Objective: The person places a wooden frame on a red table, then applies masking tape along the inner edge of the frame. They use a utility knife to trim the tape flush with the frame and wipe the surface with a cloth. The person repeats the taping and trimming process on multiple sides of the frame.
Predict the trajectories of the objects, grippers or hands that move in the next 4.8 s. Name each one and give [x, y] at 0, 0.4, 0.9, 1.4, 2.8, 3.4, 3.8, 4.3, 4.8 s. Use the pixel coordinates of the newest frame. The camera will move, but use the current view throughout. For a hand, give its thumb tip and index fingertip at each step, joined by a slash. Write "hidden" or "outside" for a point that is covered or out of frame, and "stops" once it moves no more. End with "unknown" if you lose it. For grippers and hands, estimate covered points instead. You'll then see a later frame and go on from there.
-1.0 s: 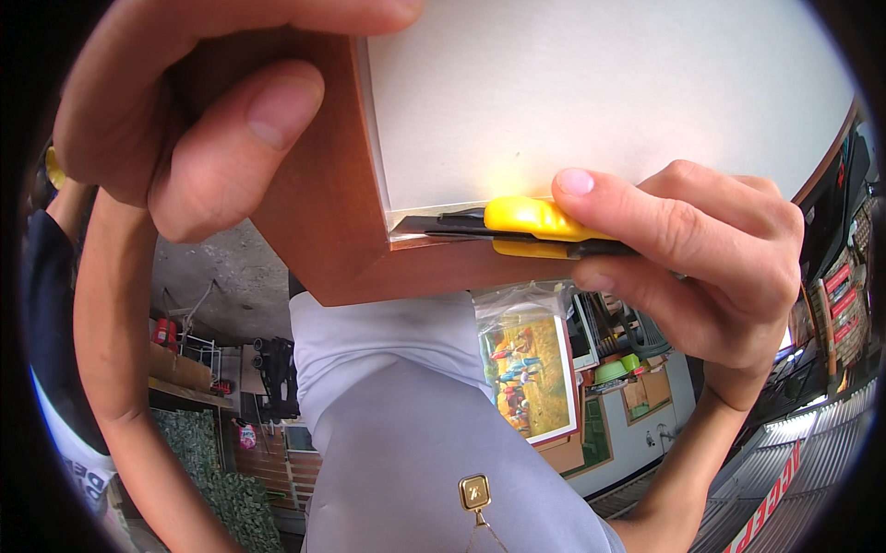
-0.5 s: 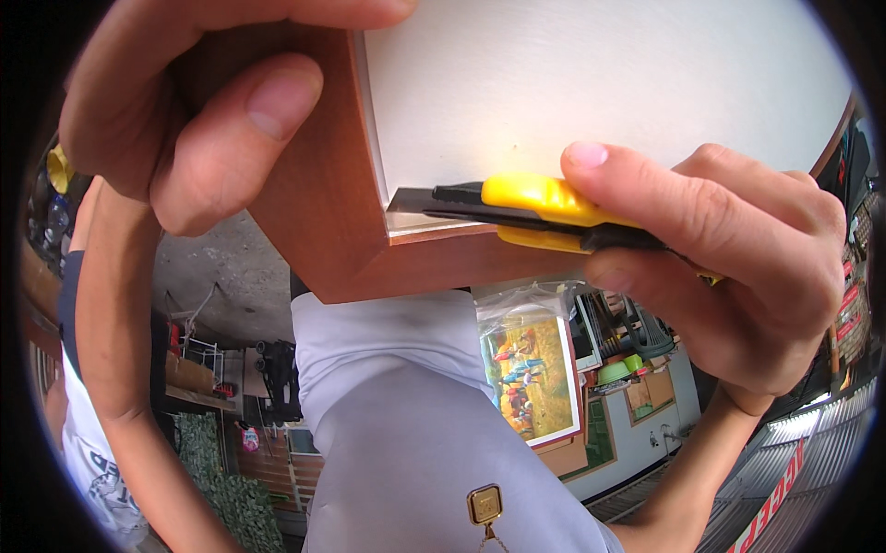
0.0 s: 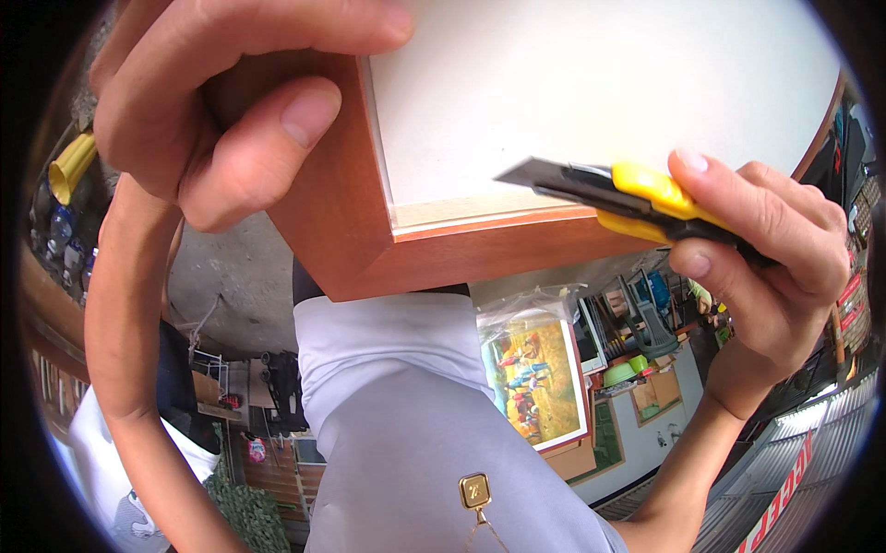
yellow utility knife: [651, 202] [632, 222] [609, 224] [610, 224] [733, 239] [844, 398] [761, 118] [690, 93] [699, 99]
left hand: [296, 89]/[383, 7] [276, 88]/[355, 6] [283, 106]/[349, 25] [294, 123]/[346, 44] [305, 41]/outside [674, 387]/[727, 253] [668, 213]/[650, 134] [643, 179]/[631, 115] [647, 172]/[652, 117]
right hand: [662, 277]/[671, 147] [660, 274]/[644, 184] [643, 277]/[621, 187] [646, 274]/[629, 193] [731, 264]/[749, 216] unknown

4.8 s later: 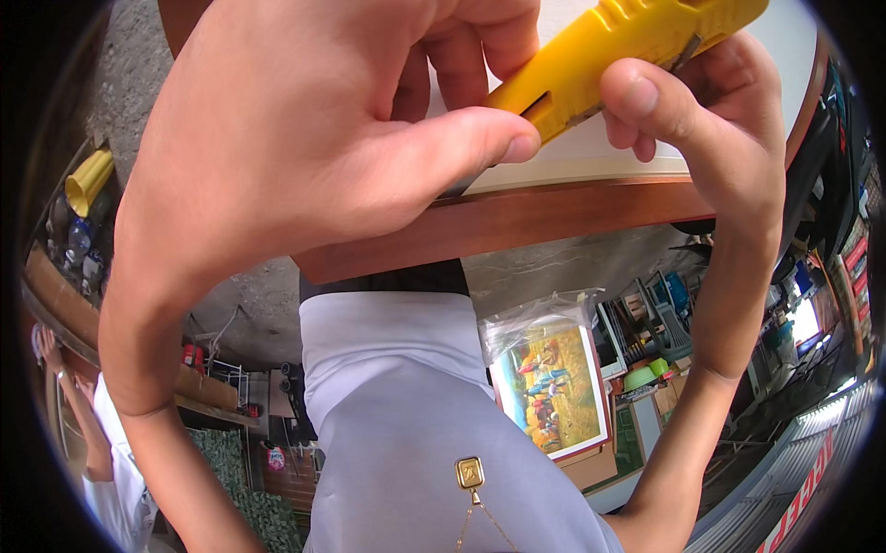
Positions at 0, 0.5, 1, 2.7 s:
yellow utility knife: [602, 55] [648, 76] [642, 82] [637, 112]
left hand: [543, 129]/[539, 79] [510, 144]/[492, 95] [523, 162]/[500, 118] [490, 177]/[509, 113]
right hand: [623, 87]/[609, 52] [675, 129]/[658, 50] [658, 157]/[628, 58] [615, 197]/[610, 97]

